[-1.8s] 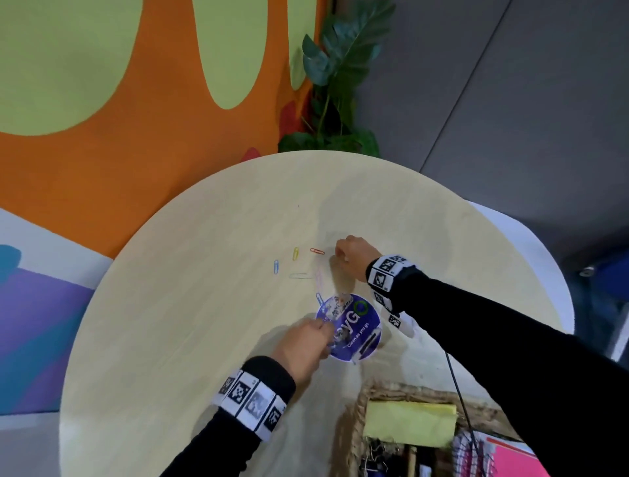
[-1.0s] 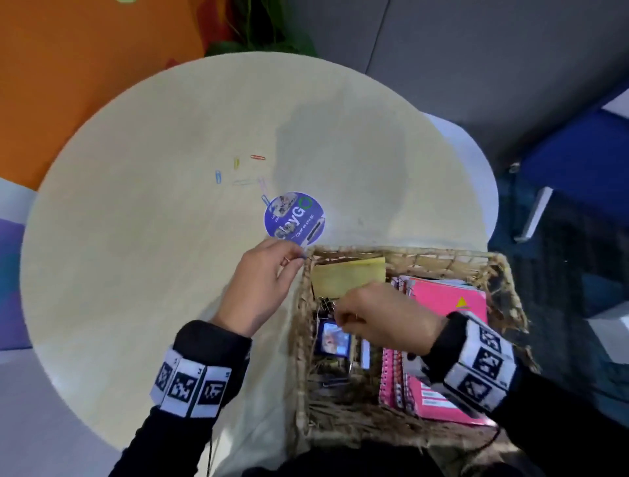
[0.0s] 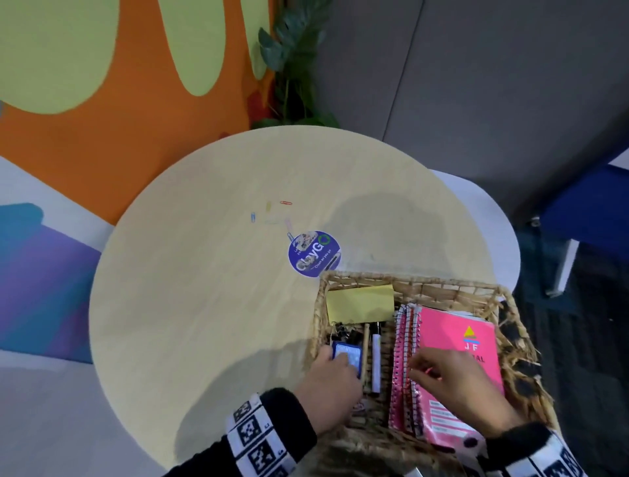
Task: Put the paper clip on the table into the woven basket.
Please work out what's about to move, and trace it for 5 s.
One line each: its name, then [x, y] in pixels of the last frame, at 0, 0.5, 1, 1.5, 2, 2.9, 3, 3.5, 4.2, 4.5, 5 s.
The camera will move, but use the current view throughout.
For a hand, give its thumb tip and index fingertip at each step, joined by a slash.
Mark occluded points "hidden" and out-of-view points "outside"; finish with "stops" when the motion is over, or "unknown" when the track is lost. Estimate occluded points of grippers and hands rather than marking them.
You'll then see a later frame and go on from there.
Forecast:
pink paper clip: [288, 223] [288, 223] [288, 223] [298, 229] [311, 238] hidden hidden hidden hidden hidden hidden
blue paper clip: [291, 236] [291, 236] [283, 249] [274, 264] [281, 282] hidden hidden hidden hidden hidden hidden
left hand: [347, 390]/[342, 387] [281, 238]/[286, 235] [281, 240]/[287, 234] [273, 265]/[272, 268] [280, 285]/[282, 285] [340, 408]/[345, 403] [340, 402]/[340, 393] [318, 290]/[324, 281] [246, 216]/[247, 218] [250, 214]/[248, 222] [254, 204]/[255, 206]
right hand: [405, 376]/[406, 378] [365, 257]/[364, 260] [312, 208]/[311, 214] [293, 220]/[302, 216] [315, 236]/[311, 235] [405, 349]/[406, 348] [419, 358]/[419, 356] [384, 289]/[383, 292] [273, 223]/[277, 221] [278, 220]/[280, 220] [347, 291]/[348, 288]

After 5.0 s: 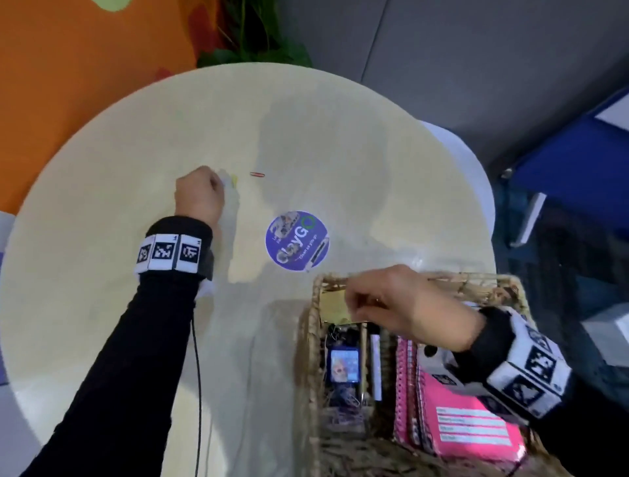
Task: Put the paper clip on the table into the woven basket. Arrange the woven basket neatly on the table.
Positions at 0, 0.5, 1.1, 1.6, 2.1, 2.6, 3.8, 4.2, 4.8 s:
left hand: [214, 183]/[217, 185] [325, 351]/[343, 348] [340, 429]/[337, 401] [247, 228]/[257, 223] [222, 178]/[226, 177] [231, 175]/[231, 187] [335, 426]/[350, 427] [342, 413]/[332, 403] [339, 397]/[314, 350]
right hand: [352, 314]/[353, 309] [374, 408]/[352, 407] [424, 397]/[409, 371] [361, 239]/[355, 236] [252, 168]/[258, 163] [264, 176]/[269, 179] [385, 398]/[389, 382] unknown

